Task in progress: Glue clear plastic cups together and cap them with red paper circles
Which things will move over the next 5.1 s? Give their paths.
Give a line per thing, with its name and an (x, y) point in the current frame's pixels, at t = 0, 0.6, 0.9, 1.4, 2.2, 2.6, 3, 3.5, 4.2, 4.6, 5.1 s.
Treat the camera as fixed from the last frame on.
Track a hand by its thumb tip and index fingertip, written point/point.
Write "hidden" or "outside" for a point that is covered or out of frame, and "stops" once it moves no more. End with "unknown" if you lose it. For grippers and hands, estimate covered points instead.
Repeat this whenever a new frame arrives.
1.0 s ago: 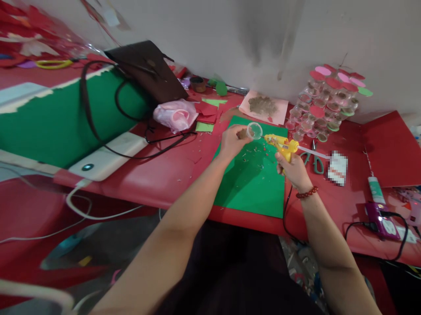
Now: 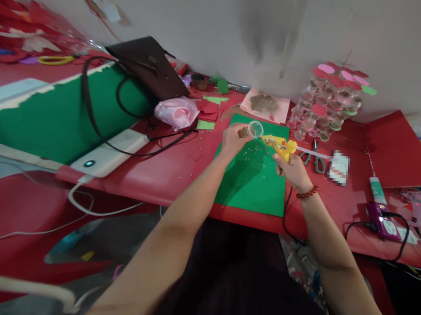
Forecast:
clear plastic cup assembly with red base: (251, 131) (253, 131) (253, 133) (256, 135) (258, 138) (258, 138) (258, 138) (259, 139) stops
left hand: (251, 139)/(251, 129) (252, 140)/(252, 130) (252, 141)/(254, 131) (254, 143)/(255, 133) (256, 145)/(257, 135) (257, 145)/(258, 136) (258, 145)/(258, 137) stops

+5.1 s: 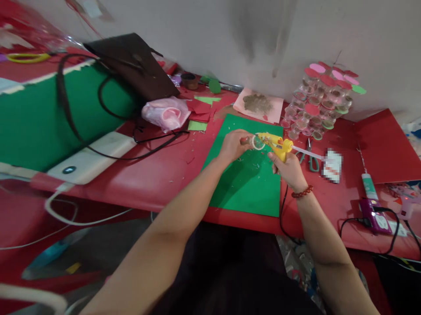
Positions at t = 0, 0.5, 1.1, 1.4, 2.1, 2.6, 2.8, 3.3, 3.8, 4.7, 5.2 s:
clear plastic cup assembly with red base: (254, 142) (250, 135) (235, 125) (240, 128) (247, 135) (255, 133) (257, 133) (257, 135) (263, 139) (256, 138) (251, 147)
yellow hot glue gun: (278, 144) (290, 140) (275, 154) (274, 155) (269, 157) stops
red paper square: (200, 108) (200, 108) (200, 108) (200, 108) (200, 108) (200, 108) (200, 108) (200, 105) (196, 106) (270, 97) (256, 131)
left hand: (254, 147)/(255, 139) (251, 142)/(250, 133) (243, 131)/(239, 126) (246, 135)/(242, 127) (250, 142)/(249, 135) (255, 140)/(253, 136) (256, 140)/(256, 135) (257, 141)/(255, 138) (260, 147)/(260, 142) (258, 146)/(257, 139) (254, 146)/(253, 140)
right hand: (266, 153)/(275, 167) (280, 145)/(283, 149) (276, 164)/(278, 154) (275, 164)/(277, 154) (283, 150)/(285, 152) unknown

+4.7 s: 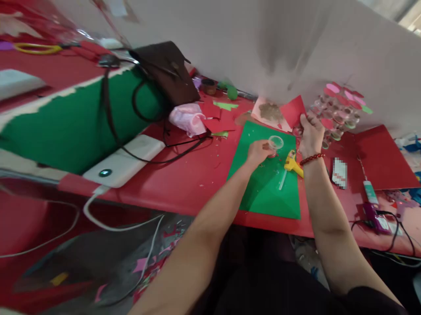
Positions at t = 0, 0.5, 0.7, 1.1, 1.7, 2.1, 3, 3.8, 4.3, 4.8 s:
clear plastic cup assembly with red base: (274, 145) (269, 153) (269, 153) (268, 153) (268, 153) (270, 153) (277, 154) hidden hidden hidden
red paper square: (293, 111) (277, 140) (275, 140) (274, 142) (272, 142) (267, 147) (280, 140) (284, 149) (282, 154) (282, 155)
left hand: (276, 153)/(275, 146) (272, 153)/(270, 147) (271, 153)/(269, 148) (272, 153)/(269, 149) (267, 152)/(268, 147) (267, 152)/(268, 150) (281, 155)/(279, 149) (285, 151)/(286, 137) (287, 149)/(284, 141) (289, 147)/(284, 142)
right hand: (299, 110)/(297, 118) (279, 137)/(285, 141) (280, 139)/(283, 141) (279, 139)/(283, 141) (280, 141)/(283, 141) (263, 154)/(262, 139) (299, 147)/(296, 144) (288, 152)/(288, 144) (287, 150)/(286, 146) (287, 150)/(286, 148)

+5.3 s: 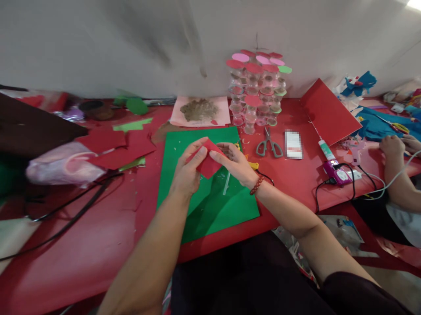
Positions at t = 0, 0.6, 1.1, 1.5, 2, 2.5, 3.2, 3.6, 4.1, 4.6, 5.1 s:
clear plastic cup assembly with red base: hidden hidden (226, 154) (218, 161) (208, 169) (210, 159) (215, 159) (209, 160) (218, 163) (220, 167) (223, 173)
red paper square: (207, 157) (202, 154) (205, 149) (213, 147) (205, 154) (203, 137) (207, 141) (203, 142) (214, 147) (216, 150) (218, 158)
left hand: (205, 146)/(206, 139) (199, 144)/(201, 139) (209, 149)/(205, 139) (200, 143)/(204, 135) (196, 140)/(212, 149) (188, 174)/(203, 134) (216, 180)/(205, 142) (212, 178)/(203, 140) (210, 185)/(216, 145) (204, 155)/(212, 152) (212, 160)/(217, 159)
right hand: (205, 153)/(213, 147) (200, 162)/(211, 146) (203, 160)/(213, 145) (210, 156)/(218, 143) (210, 186)/(202, 143) (216, 175)/(211, 142) (218, 177)/(214, 139) (222, 172)/(212, 142) (230, 149)/(223, 148) (227, 151)/(220, 152) (225, 158)/(216, 157)

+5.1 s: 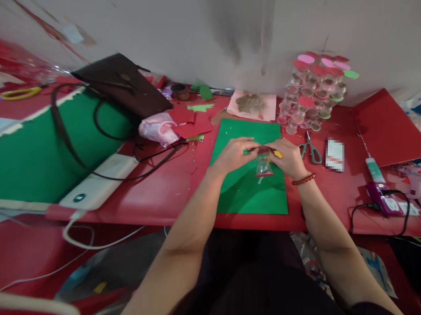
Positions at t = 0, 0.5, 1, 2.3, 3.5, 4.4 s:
clear plastic cup assembly with red base: (264, 164) (264, 162) (261, 159) (258, 162) (255, 159) (255, 155)
red paper square: (263, 150) (264, 147) (264, 143) (259, 145) (258, 143) (260, 141)
left hand: (259, 150)/(261, 150) (259, 148)/(261, 146) (255, 146)/(257, 142) (257, 146)/(261, 146) (258, 142)/(255, 144) (256, 138)/(255, 139)

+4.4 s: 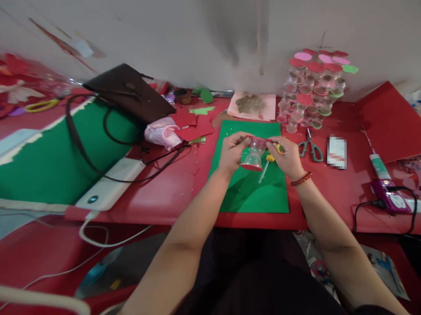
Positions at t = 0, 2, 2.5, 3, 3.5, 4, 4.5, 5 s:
clear plastic cup assembly with red base: (254, 155) (119, 144) (125, 174) (188, 176) (251, 157) (252, 157) (251, 157) (254, 159)
red paper square: (258, 141) (87, 109) (103, 148) (173, 151) (250, 140) (252, 143) stops
right hand: (267, 143)/(264, 145) (119, 104)/(109, 107) (126, 137)/(121, 140) (188, 145)/(182, 148) (259, 141)/(254, 142) (261, 143)/(261, 147) stops

